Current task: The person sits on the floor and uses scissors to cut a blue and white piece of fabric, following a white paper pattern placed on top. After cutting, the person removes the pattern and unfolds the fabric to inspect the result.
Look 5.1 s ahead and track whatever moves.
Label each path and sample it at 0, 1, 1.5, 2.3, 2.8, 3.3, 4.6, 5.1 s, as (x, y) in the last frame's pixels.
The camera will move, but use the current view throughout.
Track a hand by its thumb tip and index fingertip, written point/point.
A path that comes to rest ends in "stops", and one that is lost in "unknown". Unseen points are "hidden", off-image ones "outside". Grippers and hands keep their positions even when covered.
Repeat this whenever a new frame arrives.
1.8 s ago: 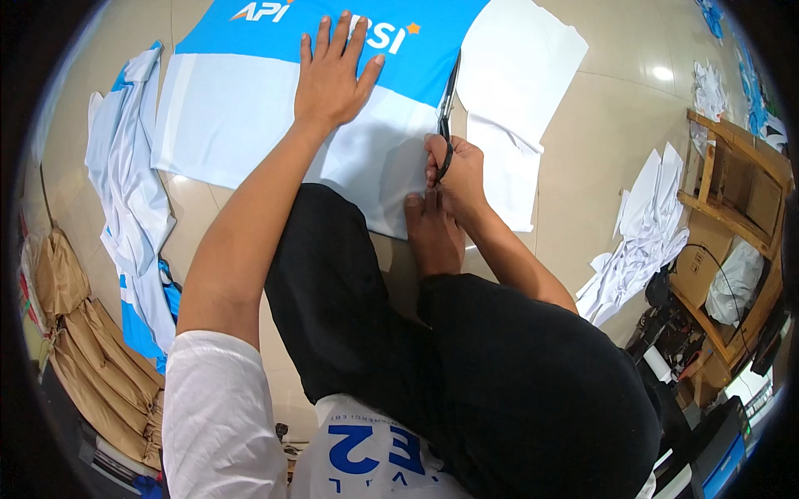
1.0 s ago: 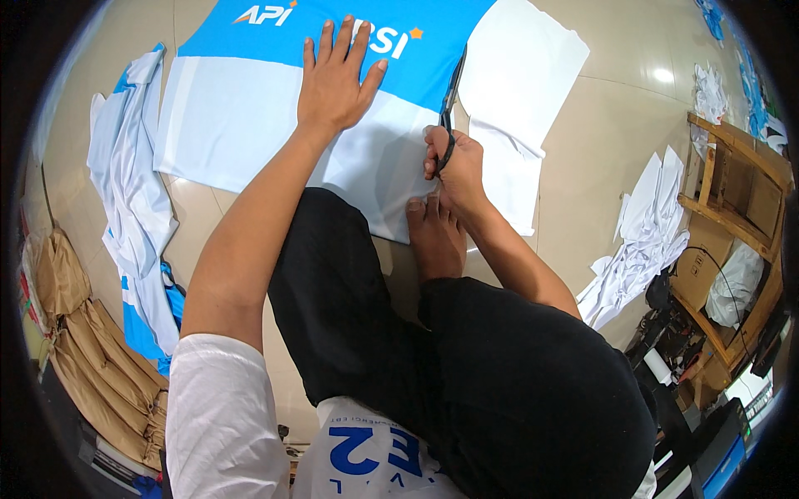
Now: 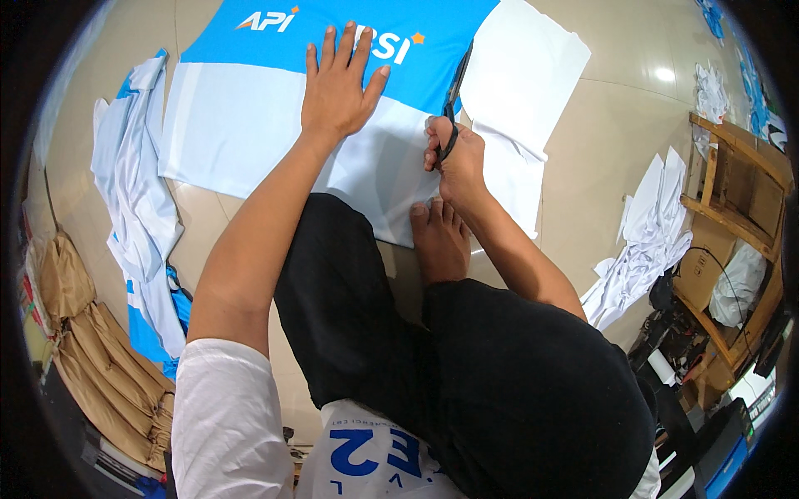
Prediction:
black scissors: (451, 107) (446, 107) (449, 95) (451, 87) (451, 84) (456, 74) (459, 63) (458, 60)
right hand: (431, 122)/(432, 134) (425, 118)/(427, 132) (428, 108)/(430, 122) (431, 97)/(432, 111) (430, 94)/(432, 106) (435, 82)/(435, 95) (438, 71)/(438, 83) (436, 68)/(438, 79)

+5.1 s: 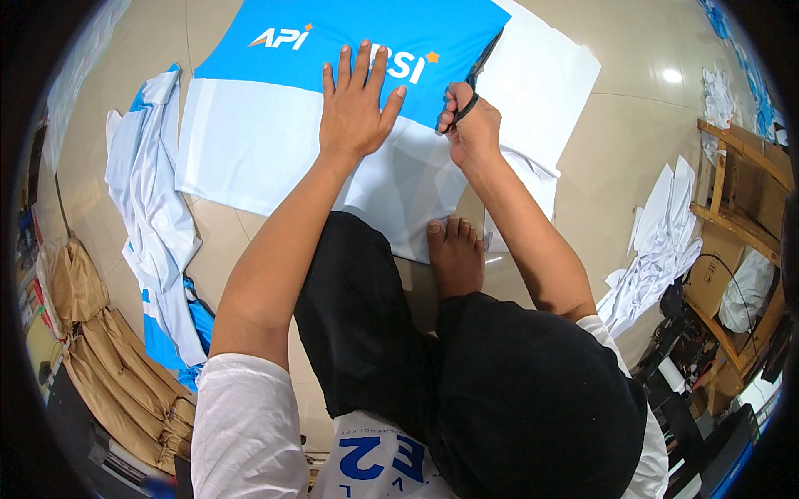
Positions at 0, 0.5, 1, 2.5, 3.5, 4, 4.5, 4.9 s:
black scissors: (472, 79) (476, 71) (480, 65) (495, 44) (518, 149) (637, 272) (595, 234) (565, 225)
blue and white jersey panel: hidden hidden hidden hidden (346, 96) (345, 92) (375, 67) (367, 71)
white fabric offcut: (529, 121) (529, 121) (529, 121) (529, 121) (539, 152) (604, 256) stops
right hand: (451, 87)/(453, 98) (456, 76)/(456, 88) (460, 70)/(459, 81) (473, 46)/(477, 58) (508, 184)/(534, 166) (620, 272)/(625, 280) (576, 241)/(585, 244) (545, 243)/(551, 244)

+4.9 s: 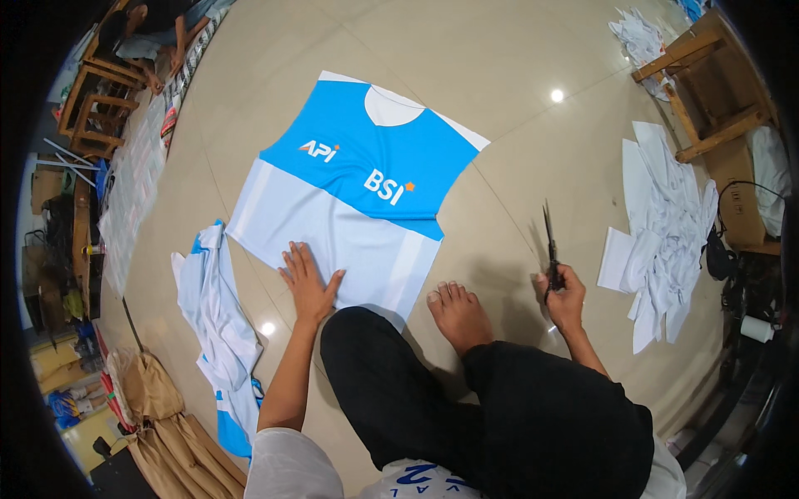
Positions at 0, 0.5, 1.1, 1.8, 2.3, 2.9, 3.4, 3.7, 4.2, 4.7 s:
black scissors: (552, 252) (501, 289) (507, 294) (493, 286) (488, 274) (489, 271) stops
blue and white jersey panel: (352, 200) (337, 215) (327, 227) (343, 236) (340, 242) (343, 243) (343, 243) (343, 243) (343, 243) hidden
left hand: (341, 270)/(303, 243) (319, 288)/(288, 254) (318, 332)/(300, 301) (415, 195)/(386, 172) stops
right hand: (540, 276)/(549, 275) (496, 314)/(510, 317) (503, 321)/(524, 324) (494, 310)/(503, 323) (486, 299)/(494, 311) (486, 296)/(495, 308) stops

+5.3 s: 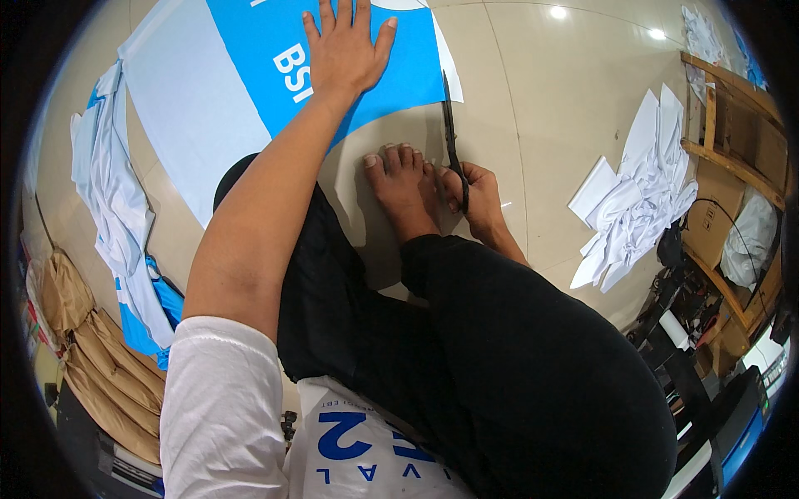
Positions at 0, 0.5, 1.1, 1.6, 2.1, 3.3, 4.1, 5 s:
black scissors: (451, 137) (451, 137) (450, 138) (452, 139) (453, 131) (451, 122) (461, 137) (451, 118)
right hand: (439, 172)/(440, 184) (440, 171)/(440, 183) (440, 172)/(442, 186) (444, 177)/(450, 189) (444, 168)/(449, 182) (443, 160)/(451, 175) (452, 173)/(456, 186) (444, 151)/(446, 165)

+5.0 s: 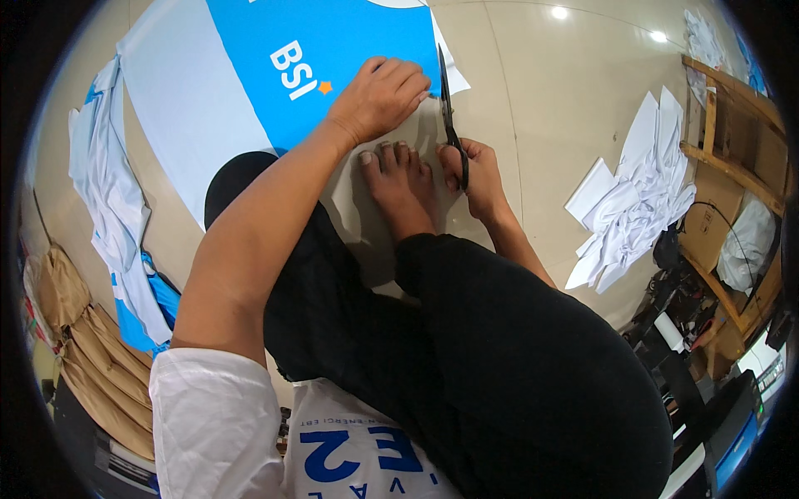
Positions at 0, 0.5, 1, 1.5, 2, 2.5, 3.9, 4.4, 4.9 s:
black scissors: (448, 116) (448, 111) (449, 113) (447, 110) (449, 111) (449, 113) (450, 108) (449, 99) (448, 95)
right hand: (440, 149)/(443, 163) (439, 145)/(444, 159) (441, 147)/(445, 160) (439, 144)/(445, 158) (441, 147)/(446, 160) (442, 150)/(448, 163) (441, 142)/(449, 156) (442, 135)/(449, 150) (439, 129)/(448, 143)

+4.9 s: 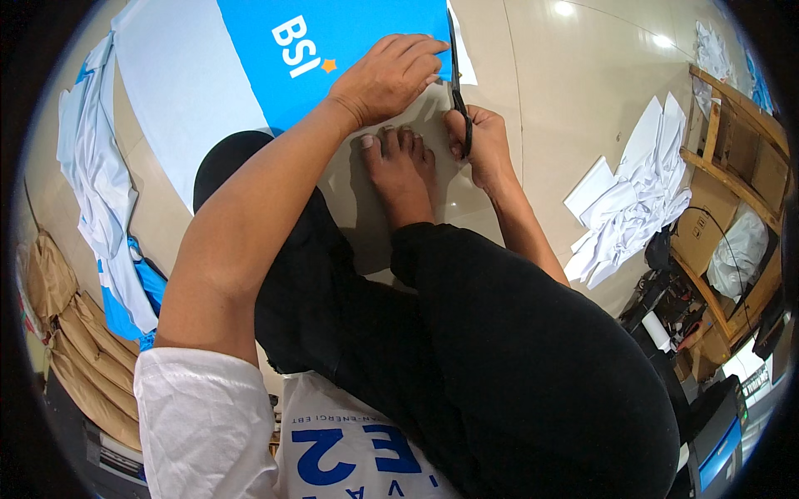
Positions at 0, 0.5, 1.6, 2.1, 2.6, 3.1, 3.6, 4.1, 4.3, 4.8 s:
black scissors: (456, 82) (457, 81) (456, 79) (457, 71) (456, 71) (458, 64) (457, 58) (457, 58) (459, 53) (457, 49)
right hand: (444, 116)/(453, 131) (445, 116)/(451, 130) (445, 114)/(451, 128) (448, 106)/(454, 119) (446, 105)/(454, 118) (447, 97)/(454, 111) (444, 92)/(454, 105) (445, 91)/(455, 105) (447, 87)/(457, 101) (447, 84)/(456, 97)

